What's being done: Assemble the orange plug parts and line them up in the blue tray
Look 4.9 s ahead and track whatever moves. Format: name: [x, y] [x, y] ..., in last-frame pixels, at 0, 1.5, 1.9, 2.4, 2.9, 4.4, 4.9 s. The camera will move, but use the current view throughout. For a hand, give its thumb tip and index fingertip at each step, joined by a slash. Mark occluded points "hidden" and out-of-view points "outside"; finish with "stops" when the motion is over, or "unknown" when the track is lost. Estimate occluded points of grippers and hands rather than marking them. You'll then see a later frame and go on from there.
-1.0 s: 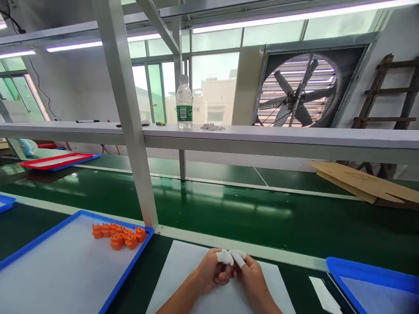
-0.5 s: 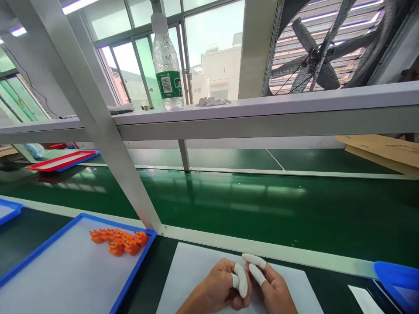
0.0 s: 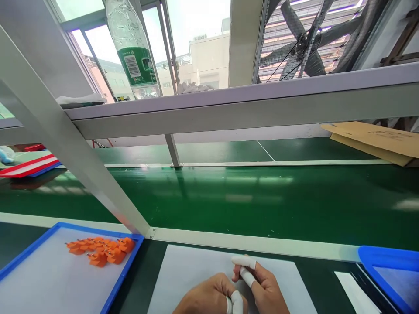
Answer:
left hand: outside outside outside outside [258, 309]/[250, 309] [257, 301]/[256, 309] [257, 300]/[255, 304]
right hand: [242, 273]/[234, 273] [257, 252]/[241, 249] [253, 252]/[246, 242] [249, 258]/[248, 245] [241, 271]/[236, 261] [246, 273]/[244, 289] [245, 272]/[244, 287]

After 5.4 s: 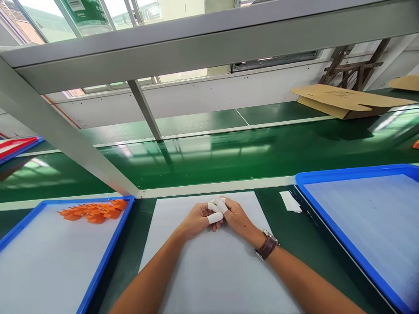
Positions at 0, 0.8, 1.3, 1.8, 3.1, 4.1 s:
left hand: [224, 217]/[221, 221] [227, 227]/[228, 228] [229, 228]/[231, 228] [229, 231]/[224, 235] [226, 230]/[213, 226] [207, 196]/[211, 207]
right hand: [218, 201]/[214, 211] [219, 202]/[215, 207] [220, 203]/[216, 209] [218, 205]/[214, 210] [217, 205]/[211, 206] [217, 205]/[225, 209]

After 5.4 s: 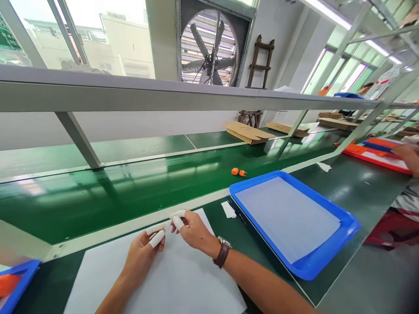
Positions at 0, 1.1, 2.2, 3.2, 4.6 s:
orange two-pin charger plug: [238, 173] [171, 236] [133, 307] [144, 279] [152, 269]
left hand: [165, 233]/[167, 228] [165, 235]/[173, 235] [157, 280]/[159, 266] [161, 282]/[161, 257] [162, 279]/[165, 259]
right hand: [177, 217]/[170, 222] [188, 221]/[177, 218] [167, 276]/[168, 260] [171, 267]/[168, 257] [171, 267]/[166, 266]

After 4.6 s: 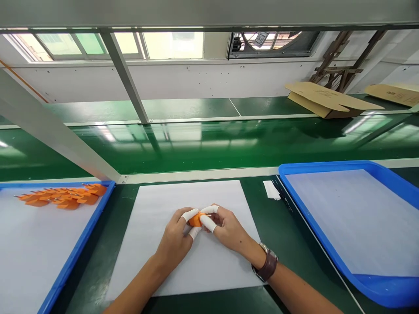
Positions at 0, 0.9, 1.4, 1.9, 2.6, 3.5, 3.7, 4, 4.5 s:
orange two-pin charger plug: [198, 220] [202, 220] [203, 220] [201, 218] [198, 218] [201, 228] [200, 228] [201, 228] [200, 224]
left hand: [195, 224]/[199, 211] [197, 223]/[204, 211] [196, 225]/[204, 214] [198, 225]/[201, 209] [198, 225]/[201, 211] [195, 233]/[206, 220] [195, 233]/[207, 221] [194, 233]/[208, 222] [195, 228]/[203, 215]
right hand: [204, 218]/[199, 216] [205, 220]/[202, 218] [207, 210]/[207, 218] [207, 220]/[202, 214] [207, 220]/[201, 217] [208, 229]/[199, 213] [207, 227]/[198, 216] [209, 228]/[200, 220] [205, 221]/[200, 215]

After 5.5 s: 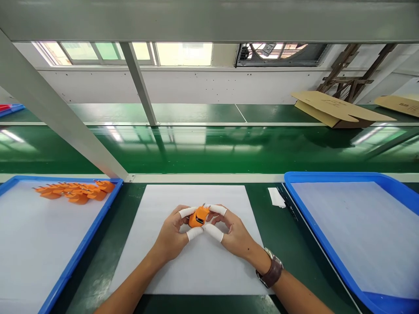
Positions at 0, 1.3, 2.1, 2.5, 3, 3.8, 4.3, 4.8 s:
orange two-pin charger plug: [199, 217] [199, 224] [199, 221] [201, 225] [201, 223] [202, 225] stops
left hand: [200, 229]/[200, 210] [194, 229]/[202, 215] [198, 230]/[200, 214] [200, 232]/[203, 216] [200, 232]/[206, 215] stops
right hand: [208, 227]/[205, 208] [197, 234]/[200, 228] [210, 225]/[204, 219] [211, 231]/[203, 223] [211, 229]/[204, 226] [213, 230]/[204, 223] [211, 229]/[206, 225] [211, 230]/[205, 222]

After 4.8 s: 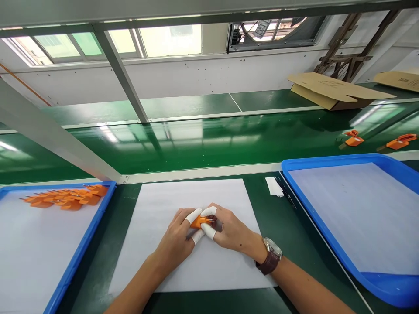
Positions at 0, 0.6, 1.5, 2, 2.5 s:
orange two-pin charger plug: [200, 222] [198, 218] [20, 236] [45, 221] [45, 221]
left hand: [199, 228]/[204, 210] [196, 225]/[200, 207] [43, 228]/[31, 227] [46, 228]/[25, 222] [77, 256]/[97, 234]
right hand: [207, 226]/[200, 219] [210, 218]/[204, 211] [210, 229]/[206, 231] [205, 236]/[200, 227] [204, 245]/[202, 235]

